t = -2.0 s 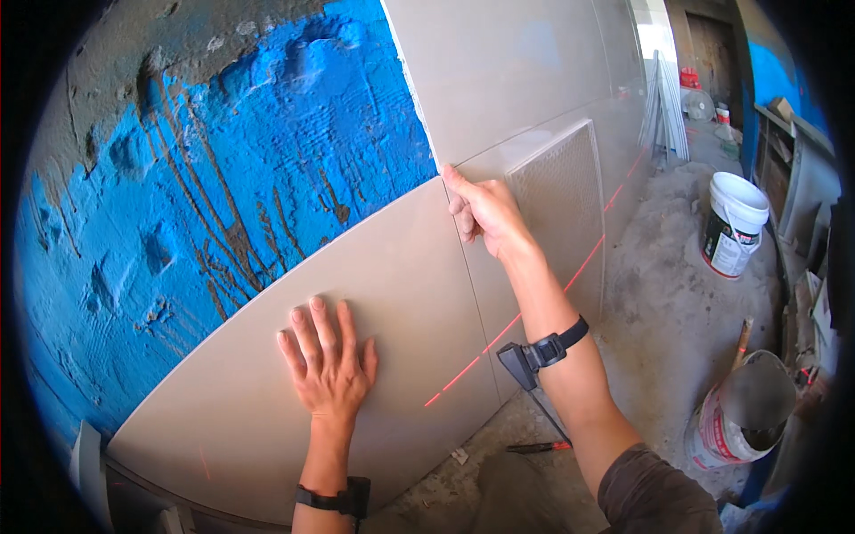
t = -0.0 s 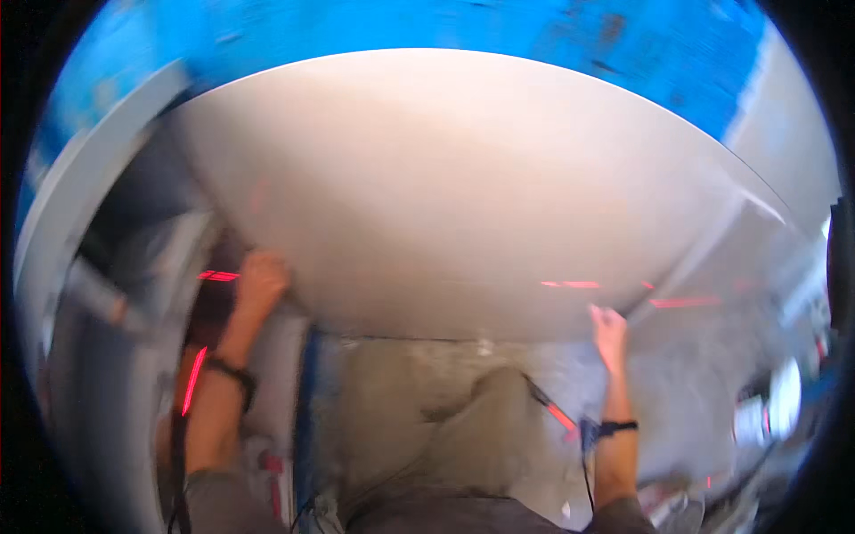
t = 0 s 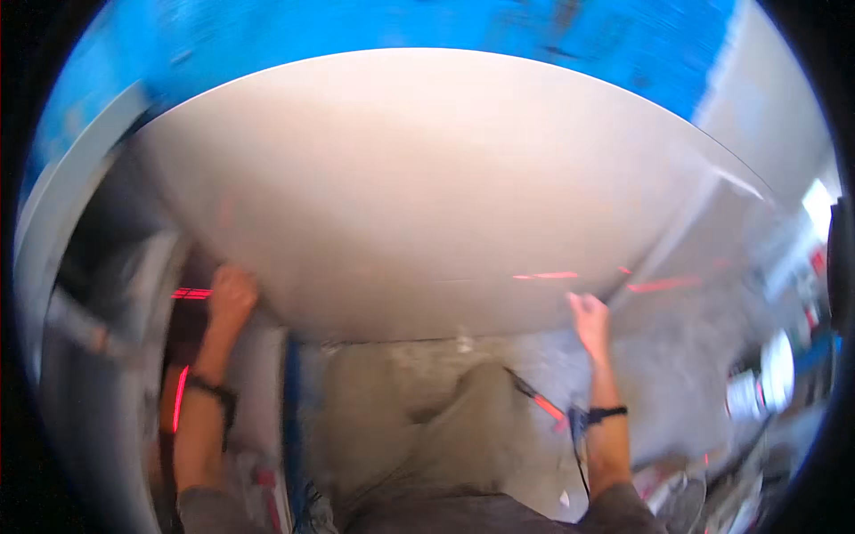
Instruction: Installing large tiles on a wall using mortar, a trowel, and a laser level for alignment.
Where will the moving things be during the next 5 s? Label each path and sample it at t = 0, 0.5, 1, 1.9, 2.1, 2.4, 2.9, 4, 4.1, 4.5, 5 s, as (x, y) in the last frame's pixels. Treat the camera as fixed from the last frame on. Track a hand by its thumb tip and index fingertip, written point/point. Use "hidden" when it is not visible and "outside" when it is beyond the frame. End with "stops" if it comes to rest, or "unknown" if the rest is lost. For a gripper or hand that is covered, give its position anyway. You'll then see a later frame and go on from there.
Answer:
large beige wall tile: (407, 214) (448, 201) (457, 191) (413, 181) (408, 180) (416, 181) (427, 178) (497, 195) (506, 194) (498, 205) (517, 214)
left hand: (251, 287)/(249, 281) (249, 275)/(246, 272) (242, 273)/(239, 270) (232, 273)/(227, 269) (225, 275)/(223, 268) (237, 274)/(235, 266) (231, 273)/(227, 263) (455, 290)/(451, 245) (492, 289)/(495, 243) (493, 268)/(495, 230) (498, 270)/(502, 234)
right hand: (573, 296)/(579, 308) (585, 275)/(590, 292) (583, 276)/(587, 290) (524, 331)/(522, 332) (516, 328)/(517, 329) (513, 338)/(522, 333) (524, 324)/(543, 315) (568, 272)/(579, 281) (570, 275)/(582, 286) (554, 279)/(551, 295) (530, 280)/(539, 290)

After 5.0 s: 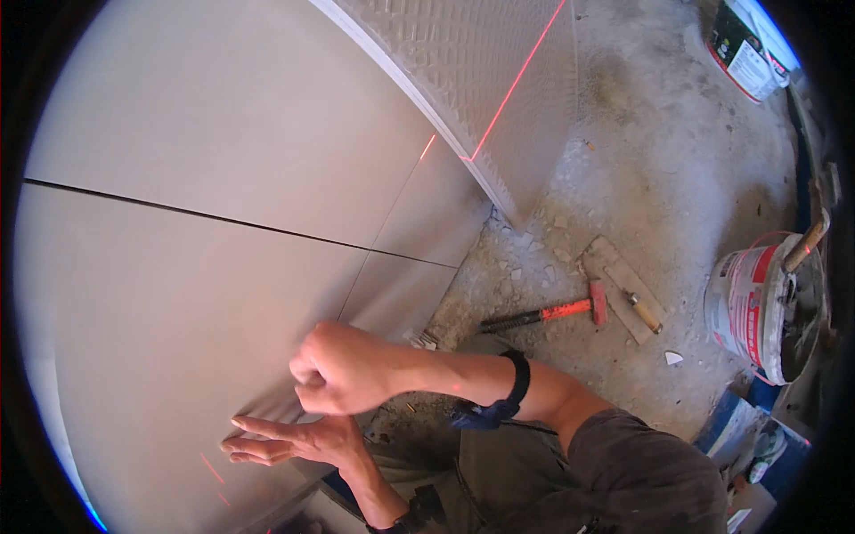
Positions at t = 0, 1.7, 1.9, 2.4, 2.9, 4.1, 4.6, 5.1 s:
large beige wall tile: (214, 380) (236, 368) (238, 368) (225, 359) (211, 358) (202, 343) (218, 339) (225, 401)
left hand: (306, 375)/(234, 416) (292, 418)/(294, 384) (295, 415)/(297, 383) (304, 406)/(309, 382) (323, 370)/(297, 434) (307, 411)/(277, 467) (308, 411)/(275, 464) (384, 480)/(368, 485)
right hand: (312, 394)/(338, 380) (324, 377)/(352, 370) (320, 377)/(347, 370) (320, 387)/(354, 380) (376, 248)/(417, 247) (302, 398)/(334, 389) (302, 382)/(338, 375) (496, 338)/(511, 327)

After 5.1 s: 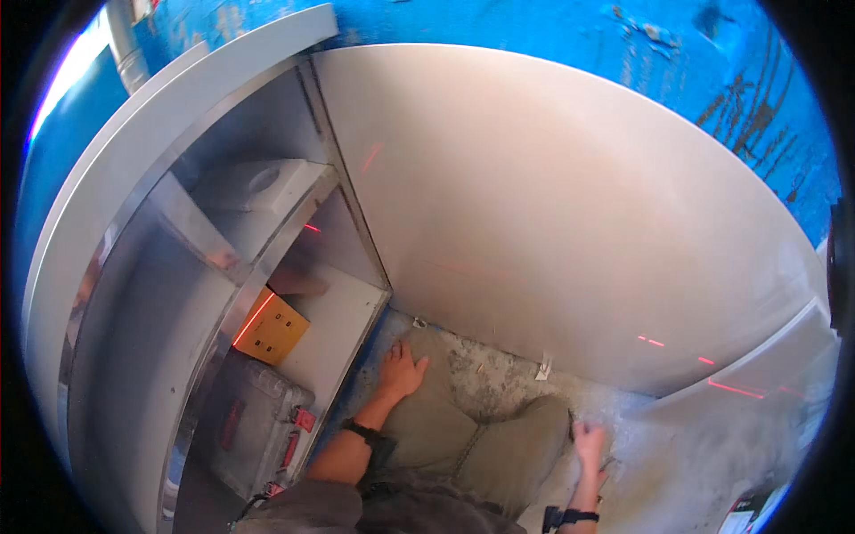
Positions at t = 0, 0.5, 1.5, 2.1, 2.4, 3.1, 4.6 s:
left hand: (423, 360)/(403, 342) (407, 380)/(405, 370) (408, 384)/(411, 378) (419, 377)/(409, 385) (384, 195)/(387, 201) (349, 35)/(361, 50) (310, 82)/(331, 50)
right hand: (576, 423)/(581, 430) (538, 433)/(558, 430) (543, 435)/(562, 428) stops

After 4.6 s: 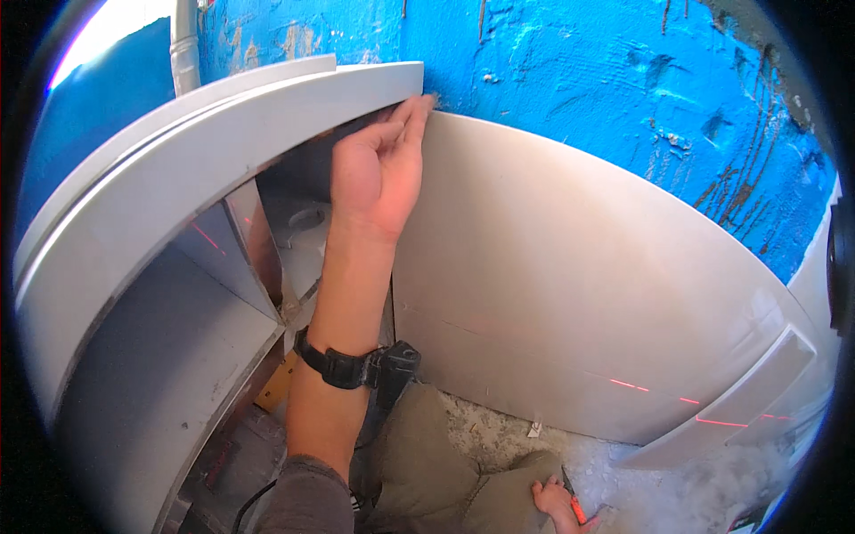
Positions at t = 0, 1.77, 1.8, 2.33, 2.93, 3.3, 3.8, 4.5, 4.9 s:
left hand: (392, 124)/(407, 98) (422, 119)/(405, 101) stops
right hand: (535, 484)/(557, 477) (522, 469)/(518, 463) (521, 470)/(518, 463) (531, 468)/(526, 463) (527, 466)/(523, 462) (521, 467)/(535, 465) stops

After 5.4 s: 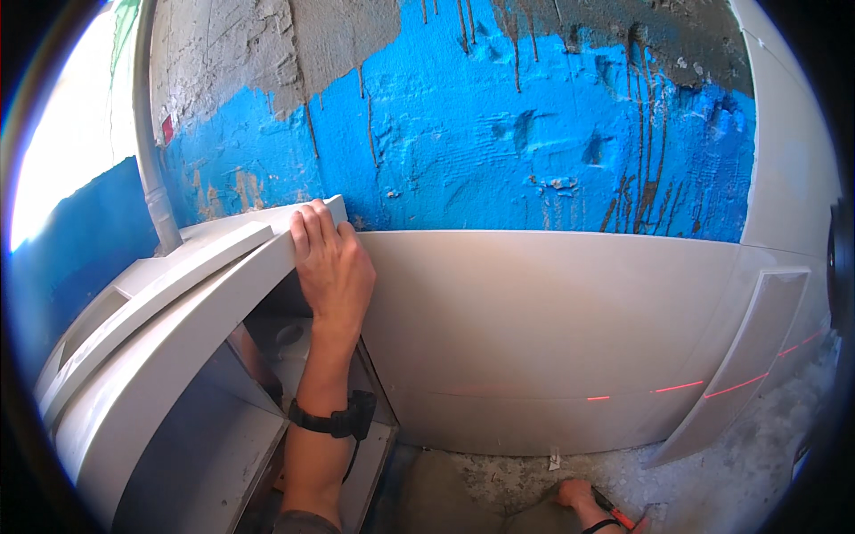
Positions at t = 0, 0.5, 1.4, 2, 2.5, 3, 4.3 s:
right hand: (549, 499)/(563, 491) (550, 499)/(564, 491) (552, 501)/(565, 493) (562, 478)/(571, 472) (579, 500)/(571, 512) (552, 445)/(547, 453) (507, 492)/(512, 487)

